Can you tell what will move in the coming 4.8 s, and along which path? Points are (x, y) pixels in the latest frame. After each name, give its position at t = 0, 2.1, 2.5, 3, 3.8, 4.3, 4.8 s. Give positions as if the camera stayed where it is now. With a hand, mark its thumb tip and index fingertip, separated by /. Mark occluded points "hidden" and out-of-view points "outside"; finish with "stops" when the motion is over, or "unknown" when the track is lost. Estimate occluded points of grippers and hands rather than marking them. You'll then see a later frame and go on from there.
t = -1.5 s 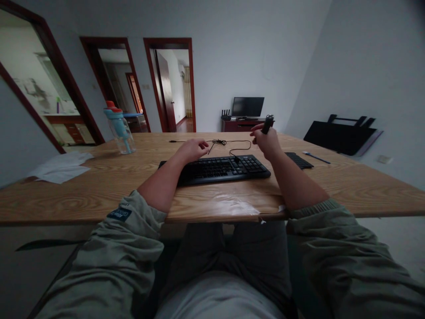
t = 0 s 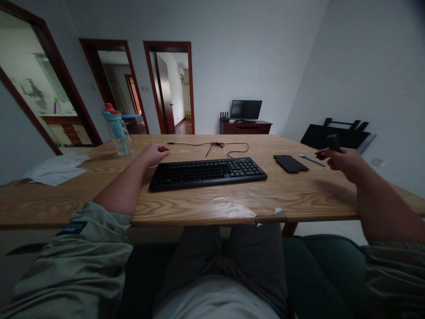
black handheld cleaning tool: (330, 146) (312, 165) (311, 165) (311, 164) (262, 129) (225, 158) (230, 151)
left hand: (171, 153)/(170, 154) (173, 158)/(172, 158) (174, 158)/(172, 159) (175, 158)/(172, 159) (169, 159)/(167, 161) (170, 163)/(167, 167) (170, 162)/(167, 167)
right hand: (321, 153)/(319, 155) (306, 172)/(306, 168) (305, 171)/(306, 168) (305, 172)/(305, 168) (260, 136)/(259, 135) (221, 172)/(217, 164) (228, 161)/(229, 160)

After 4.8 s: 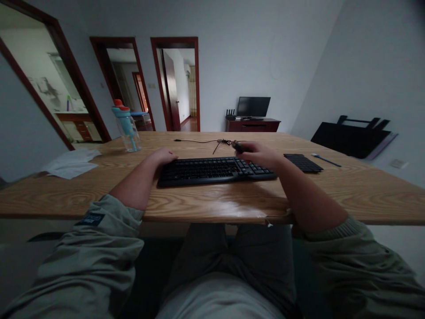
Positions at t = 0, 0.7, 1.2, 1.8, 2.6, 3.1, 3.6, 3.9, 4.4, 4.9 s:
black handheld cleaning tool: (239, 148) (245, 149) (257, 141) (261, 143) (259, 147) (259, 148) (264, 148) (267, 141) (281, 159) (280, 161)
right hand: (237, 158)/(238, 158) (240, 156)/(241, 154) (248, 139)/(252, 145) (252, 141)/(254, 143) (256, 147)/(256, 148) (252, 148)/(255, 149) (252, 145)/(257, 153) (257, 136)/(255, 146) (272, 167)/(265, 161) (274, 168)/(266, 164)

